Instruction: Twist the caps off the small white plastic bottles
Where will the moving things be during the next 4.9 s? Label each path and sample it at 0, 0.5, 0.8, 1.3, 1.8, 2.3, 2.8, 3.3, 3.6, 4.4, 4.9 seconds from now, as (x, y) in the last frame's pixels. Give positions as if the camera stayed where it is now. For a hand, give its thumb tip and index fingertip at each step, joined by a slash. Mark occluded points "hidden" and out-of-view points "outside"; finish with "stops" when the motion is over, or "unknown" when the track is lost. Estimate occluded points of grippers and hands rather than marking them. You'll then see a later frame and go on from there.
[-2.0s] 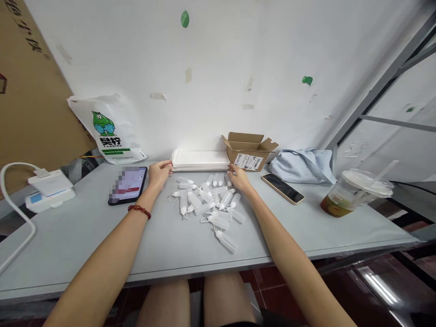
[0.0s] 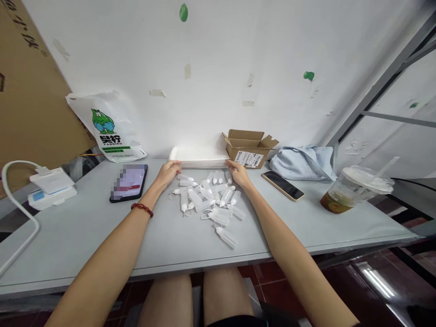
pile of small white plastic bottles: (211, 200) (209, 200) (213, 198) (235, 184) (239, 181) (236, 180) (239, 180) stops
bunch of small white plastic bottles: hidden hidden hidden hidden hidden hidden hidden (251, 204) (267, 188) (269, 186) (258, 186)
left hand: (179, 168)/(182, 163) (185, 197)/(182, 170) (198, 215)/(196, 172) (230, 201)/(229, 172) (232, 201)/(225, 169) (232, 202)/(226, 169) (227, 201)/(219, 169) stops
right hand: (232, 169)/(225, 161) (219, 234)/(226, 190) (213, 236)/(225, 192) (233, 204)/(241, 177) (241, 198)/(251, 170) (239, 201)/(242, 186) (246, 195)/(249, 192) (243, 212)/(253, 206) (264, 189)/(263, 188) (270, 191)/(266, 187) (257, 188)/(256, 188)

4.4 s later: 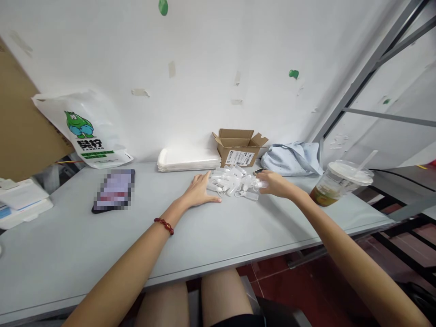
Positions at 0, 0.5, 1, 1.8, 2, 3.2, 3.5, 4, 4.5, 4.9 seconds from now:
bunch of small white plastic bottles: (261, 183) (250, 185) (253, 180) (246, 194) (247, 195) (206, 174) (202, 179) (198, 185) (199, 184) (195, 185)
left hand: (222, 201)/(212, 171) (222, 202)/(213, 171) (222, 202)/(213, 171) (222, 201)/(213, 172) (224, 198)/(215, 173) (191, 181)/(193, 174) (195, 181)/(198, 179) (198, 188)/(196, 194) (197, 189)/(198, 186) (196, 193)/(192, 193)
right hand: (262, 189)/(258, 185) (250, 187)/(248, 187) (254, 184)/(254, 183) (254, 199)/(249, 195) (255, 200)/(250, 197) (198, 183)/(200, 177) (196, 187)/(199, 182) (192, 199)/(198, 183) (191, 196)/(198, 178) (188, 200)/(194, 186)

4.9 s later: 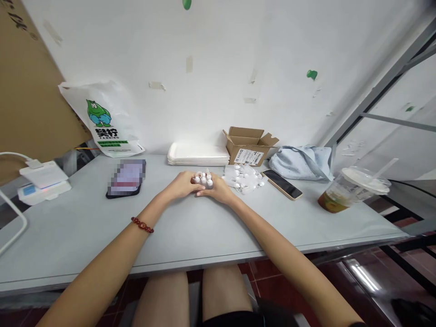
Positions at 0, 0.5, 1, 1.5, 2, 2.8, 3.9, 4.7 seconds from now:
left hand: (204, 188)/(200, 188) (207, 183)/(203, 189) (202, 177)/(200, 181) (198, 179)/(192, 183) (201, 179)/(201, 178) (202, 174)/(201, 175) (203, 175)/(201, 182) (209, 181)/(207, 186)
right hand: (195, 194)/(202, 181) (202, 189)/(206, 183) (205, 186)/(211, 182) (202, 188)/(206, 183) (203, 187)/(206, 182) stops

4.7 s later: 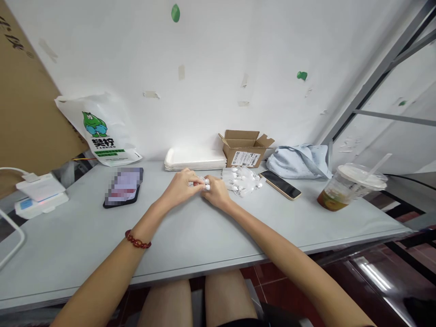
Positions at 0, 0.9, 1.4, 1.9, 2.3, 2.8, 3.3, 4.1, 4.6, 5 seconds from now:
left hand: (206, 185)/(204, 190) (199, 187)/(199, 187) (201, 187)/(195, 191) (201, 186)/(194, 193) (202, 187)/(198, 189) (201, 184)/(192, 193) (202, 189)/(199, 189) (188, 174)/(189, 174) (202, 182)/(201, 181) (202, 186)/(201, 187)

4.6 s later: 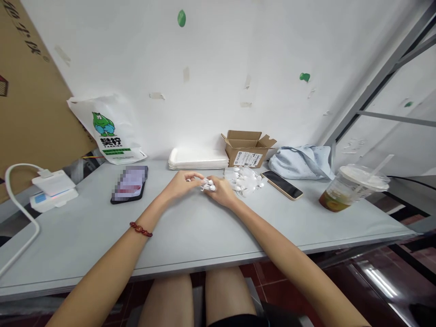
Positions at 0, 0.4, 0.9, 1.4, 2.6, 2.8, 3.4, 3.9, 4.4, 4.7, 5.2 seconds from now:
left hand: (205, 181)/(204, 180) (204, 185)/(203, 186) (201, 184)/(199, 188) (198, 183)/(189, 190) (204, 183)/(196, 189) (201, 183)/(194, 188) (187, 168)/(186, 171) (205, 183)/(203, 187) (207, 186)/(203, 191) (205, 186)/(201, 192) (206, 184)/(199, 193)

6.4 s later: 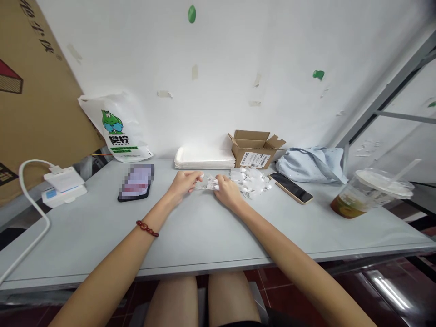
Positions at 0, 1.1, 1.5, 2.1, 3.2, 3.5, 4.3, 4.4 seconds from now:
left hand: (203, 173)/(201, 179) (213, 180)/(211, 185) (208, 178)/(206, 184) (212, 181)/(204, 188) (213, 184)/(204, 187) stops

